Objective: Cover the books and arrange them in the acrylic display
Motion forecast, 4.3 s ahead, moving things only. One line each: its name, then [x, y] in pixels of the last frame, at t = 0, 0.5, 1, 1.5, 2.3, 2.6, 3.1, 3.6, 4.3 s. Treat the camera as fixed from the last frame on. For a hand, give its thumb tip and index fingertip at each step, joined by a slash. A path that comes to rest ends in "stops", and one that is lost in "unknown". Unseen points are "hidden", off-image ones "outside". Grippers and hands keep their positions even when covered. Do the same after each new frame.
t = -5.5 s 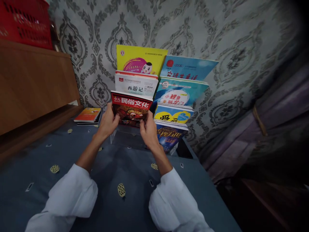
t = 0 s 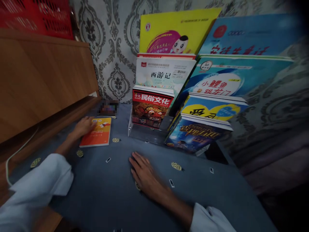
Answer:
orange and yellow storybook: [97, 131] [99, 135] [105, 149] [123, 172] [180, 197] stops
left hand: [96, 123]/[94, 119] [101, 122]/[100, 121] [106, 133]/[105, 130] [124, 148]/[123, 142] [152, 158]/[151, 148] [111, 144]/[110, 137] [155, 174]/[157, 162] [183, 178]/[185, 167] [188, 177]/[192, 169]
right hand: [133, 171]/[128, 160] [132, 171]/[128, 160] [133, 167]/[130, 156] [161, 165]/[161, 154] [188, 172]/[183, 161] [189, 172]/[183, 161] [189, 173]/[184, 161] [197, 173]/[189, 160] [194, 172]/[186, 161]

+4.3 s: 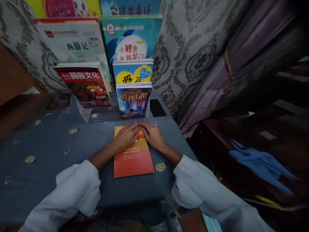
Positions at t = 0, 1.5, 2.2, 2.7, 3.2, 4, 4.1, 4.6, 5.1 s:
orange and yellow storybook: [132, 150] [131, 169] [124, 150] [124, 149] [122, 151] [125, 147] [123, 148] [122, 147] [120, 147]
left hand: [138, 133]/[142, 127] [140, 212]/[159, 203] [106, 169]/[121, 161] [128, 157]/[128, 140] [128, 156]/[129, 139] [122, 160]/[124, 139] [122, 167]/[127, 144] [126, 175]/[136, 165] [125, 173]/[136, 165]
right hand: [143, 128]/[137, 123] [142, 147]/[134, 141] [147, 142]/[144, 138] [123, 135]/[122, 127] [125, 134]/[125, 125] [132, 135]/[130, 126] [132, 135]/[130, 126] [132, 134]/[131, 126] [133, 140]/[132, 130]

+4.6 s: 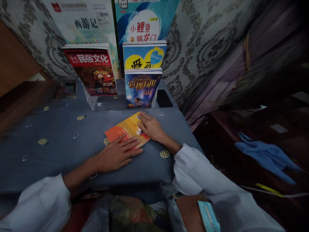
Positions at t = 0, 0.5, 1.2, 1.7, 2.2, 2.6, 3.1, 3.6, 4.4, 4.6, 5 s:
orange and yellow storybook: [128, 135] [127, 134] [129, 133] [133, 154] [132, 162] [126, 140] [129, 133] [132, 138] stops
left hand: [132, 159]/[142, 151] [132, 157]/[142, 151] [132, 159]/[141, 153] [131, 193]/[145, 184] [120, 190]/[134, 175] [106, 129]/[109, 122] [131, 86]/[132, 100] [145, 139]/[148, 126] [121, 115]/[125, 112] [129, 126]/[130, 119] [134, 164]/[139, 141]
right hand: [138, 123]/[137, 115] [139, 128]/[138, 119] [138, 136]/[134, 127] [143, 163]/[136, 149] [155, 173]/[143, 161] [150, 150]/[143, 140] [148, 139]/[145, 138] [145, 161]/[139, 170] [129, 123]/[127, 115] [132, 122]/[129, 114] [135, 119]/[133, 113]

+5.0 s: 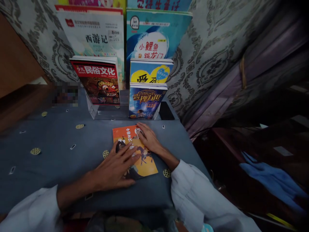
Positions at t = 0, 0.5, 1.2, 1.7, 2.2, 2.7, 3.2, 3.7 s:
orange and yellow storybook: [133, 152] [134, 146] [134, 146] [132, 147] stops
left hand: [135, 184]/[141, 156] [127, 150]/[125, 131] [147, 145]/[143, 126] [151, 183]/[164, 169] [146, 177]/[159, 174] [143, 174]/[155, 171] [120, 130]/[118, 127] [120, 127]/[126, 132]
right hand: [137, 131]/[134, 124] [141, 129]/[137, 123] [143, 124]/[138, 122] [142, 125]/[138, 122] [117, 142]/[112, 132] [134, 141]/[133, 131] [137, 149]/[136, 138] [139, 150]/[139, 135]

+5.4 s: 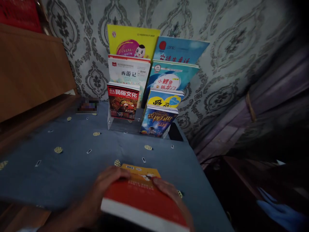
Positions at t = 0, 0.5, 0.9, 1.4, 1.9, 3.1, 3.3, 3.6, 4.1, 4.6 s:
orange and yellow storybook: [143, 195] [106, 148] [111, 112] [125, 104] [124, 106] [122, 115] stops
left hand: [124, 196]/[129, 176] [89, 139]/[95, 135] [98, 105]/[102, 102] [114, 95]/[109, 94] [114, 97]/[110, 96] [113, 105]/[110, 105] [113, 105]/[110, 104] [113, 105]/[109, 104] [113, 105]/[109, 105] [111, 104]/[108, 101]
right hand: [159, 199]/[152, 184] [123, 159]/[118, 152] [126, 120]/[125, 115] [137, 106]/[136, 97] [135, 109]/[133, 100] [135, 114]/[134, 111] stops

